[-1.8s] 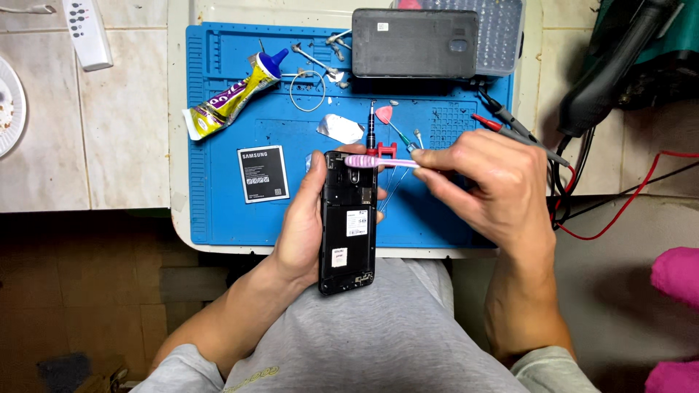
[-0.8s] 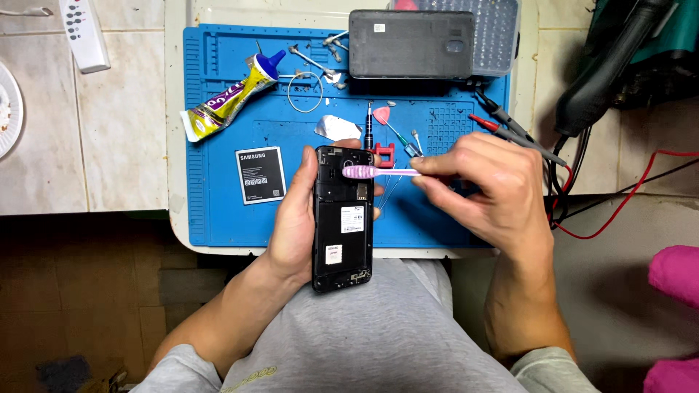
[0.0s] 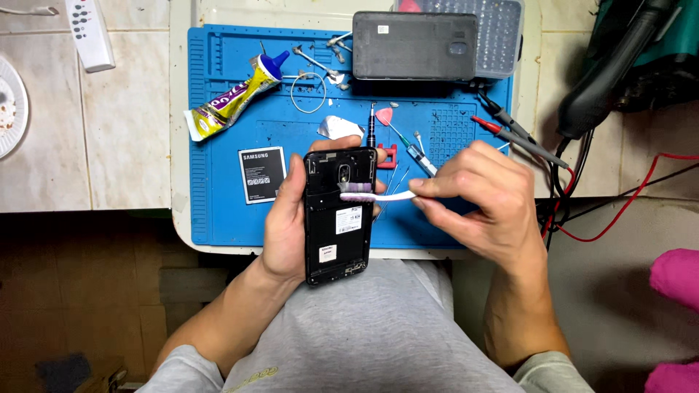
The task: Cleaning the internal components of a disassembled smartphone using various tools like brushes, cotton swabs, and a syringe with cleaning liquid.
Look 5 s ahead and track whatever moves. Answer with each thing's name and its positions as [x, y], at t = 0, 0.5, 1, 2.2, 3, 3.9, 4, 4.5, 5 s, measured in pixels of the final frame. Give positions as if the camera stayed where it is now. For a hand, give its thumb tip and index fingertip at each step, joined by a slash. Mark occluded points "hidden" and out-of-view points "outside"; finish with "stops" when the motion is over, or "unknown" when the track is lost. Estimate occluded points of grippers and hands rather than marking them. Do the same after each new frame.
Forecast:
black smartphone with open back: [339, 216] [337, 221] [338, 221] [347, 195] [338, 180] [307, 187] [307, 188] [305, 194] [307, 198]
pink and white toothbrush: [405, 195] [398, 197] [399, 198] [411, 190] [397, 168] [391, 160] [389, 161] [384, 163] [386, 167]
left hand: [298, 156]/[356, 142] [298, 157]/[356, 147] [297, 158]/[360, 146] [314, 120]/[375, 117] [295, 109]/[356, 99] [264, 99]/[335, 93] [263, 104]/[335, 95] [259, 114]/[332, 107] [265, 122]/[333, 114]
right hand: [411, 192]/[415, 187] [402, 196]/[406, 189] [406, 197]/[409, 190] [419, 194]/[418, 175] [411, 167]/[408, 155] [410, 159]/[411, 152] [411, 159]/[413, 152] [406, 161]/[405, 152] [406, 166]/[405, 157]

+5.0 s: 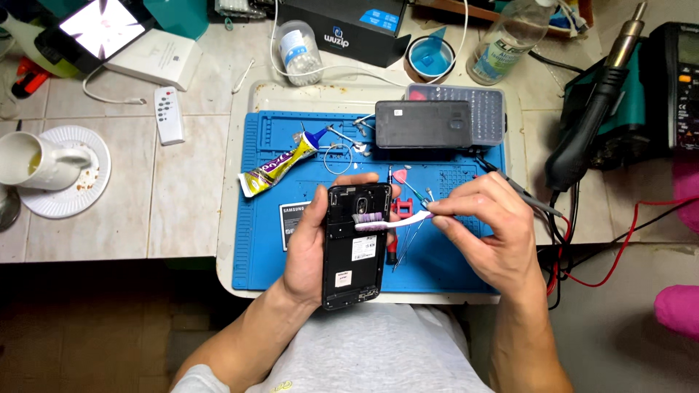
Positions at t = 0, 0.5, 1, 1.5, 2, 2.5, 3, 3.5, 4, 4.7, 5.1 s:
pink and white toothbrush: [417, 217] [403, 228] [399, 226] [401, 223] [391, 226] [396, 224] [395, 224] [399, 222] [418, 206] [405, 206] [428, 193]
left hand: [323, 187]/[373, 179] [329, 193]/[375, 186] [320, 195]/[367, 187] [316, 194]/[363, 185] [323, 195]/[368, 188] [320, 195]/[367, 187] [319, 195]/[365, 186] [318, 194]/[364, 186] [310, 194]/[359, 185] [316, 194]/[365, 188] [312, 189]/[357, 180]
right hand: [434, 216]/[433, 208] [431, 222]/[428, 213] [425, 222]/[420, 212] [428, 220]/[423, 211] [418, 223]/[414, 215] [424, 221]/[421, 213] [423, 222]/[420, 213] [428, 218]/[426, 211] [452, 204]/[452, 198] [435, 209]/[433, 201] [463, 200]/[459, 188]

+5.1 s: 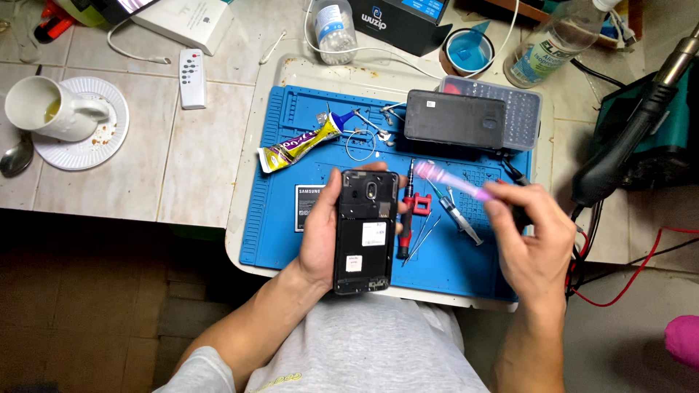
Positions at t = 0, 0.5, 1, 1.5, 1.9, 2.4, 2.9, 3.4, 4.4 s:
black smartphone with open back: [366, 233] [352, 224] [354, 232] [360, 243] [362, 246] [351, 238] [331, 228] [329, 233] [332, 222]
pink and white toothbrush: [467, 188] [455, 195] [443, 186] stops
metal tweezers: [421, 238] [421, 238] [421, 238] [418, 241] [466, 215] [423, 235] [420, 241] stops
dark phone back cover: [454, 119] [454, 119] [454, 119] [454, 119] [454, 119] [454, 119] [454, 119] [454, 119] [436, 108]
left hand: [337, 170]/[384, 167] [320, 165]/[367, 160] [322, 173]/[371, 169] [327, 176]/[382, 175] [329, 178]/[385, 177] [317, 176]/[370, 172] [291, 169]/[346, 160] [297, 174]/[347, 170] [309, 171]/[354, 169]
right hand: [490, 201]/[488, 188] [466, 214]/[472, 205] [432, 238]/[432, 227] [419, 242]/[417, 238] [460, 218]/[465, 218] [421, 238]/[424, 208] [427, 216]/[432, 207] [400, 169]/[396, 157] [391, 158]/[394, 148]

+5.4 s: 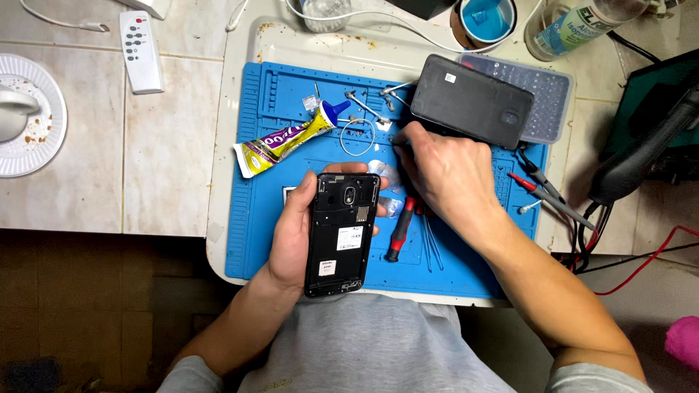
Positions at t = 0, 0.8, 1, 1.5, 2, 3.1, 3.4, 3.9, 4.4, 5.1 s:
black smartphone with open back: [342, 234] [355, 228] [359, 227] [360, 224] [366, 227] [340, 220] [347, 224] [352, 239] stops
left hand: [313, 173]/[364, 169] [330, 166]/[381, 166] [333, 166]/[384, 165] [333, 160]/[383, 161] [341, 164]/[389, 164] [307, 159]/[360, 153] [317, 163]/[368, 158] [323, 177]/[374, 171] [323, 179]/[375, 172] [329, 178]/[380, 172]
right hand: [404, 148]/[410, 140] [463, 181]/[468, 179] [453, 182]/[458, 185] [478, 193]/[482, 196] [453, 170]/[460, 164] [463, 194]/[471, 188] [437, 233]/[440, 231] [411, 254]/[424, 250] [456, 240]/[433, 226] [447, 253]/[445, 235]

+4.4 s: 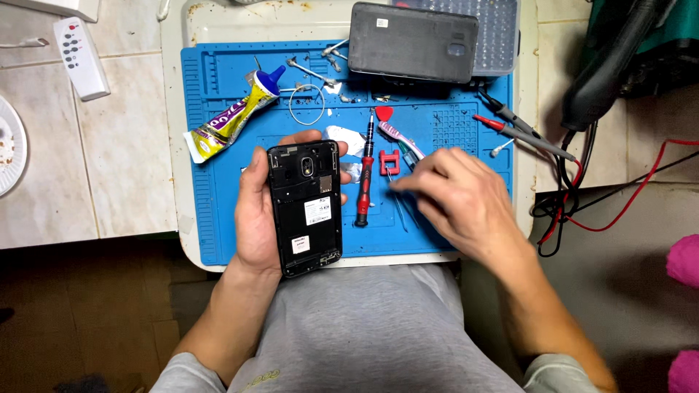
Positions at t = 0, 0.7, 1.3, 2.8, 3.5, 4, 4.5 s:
black smartphone with open back: [306, 207] [308, 207] [311, 206] [342, 223] [347, 218] [348, 222] [357, 220]
metal tweezers: [400, 203] [408, 196] [403, 208] [377, 192] [383, 194] [375, 194] [387, 193]
tiny silver phone part: [371, 204] [371, 204] [371, 204] [350, 177] [355, 181] [347, 190] hidden
left hand: [261, 150]/[318, 136] [264, 148]/[322, 134] [268, 148]/[325, 135] [296, 164]/[352, 149] [298, 160]/[353, 143] [334, 174]/[356, 143] [351, 183]/[358, 141]
right hand: [422, 195]/[394, 184] [411, 208]/[409, 191] [404, 211]/[401, 203] [388, 207]/[381, 185] [391, 202]/[385, 185] [376, 204]/[378, 192] [396, 202]/[398, 183]

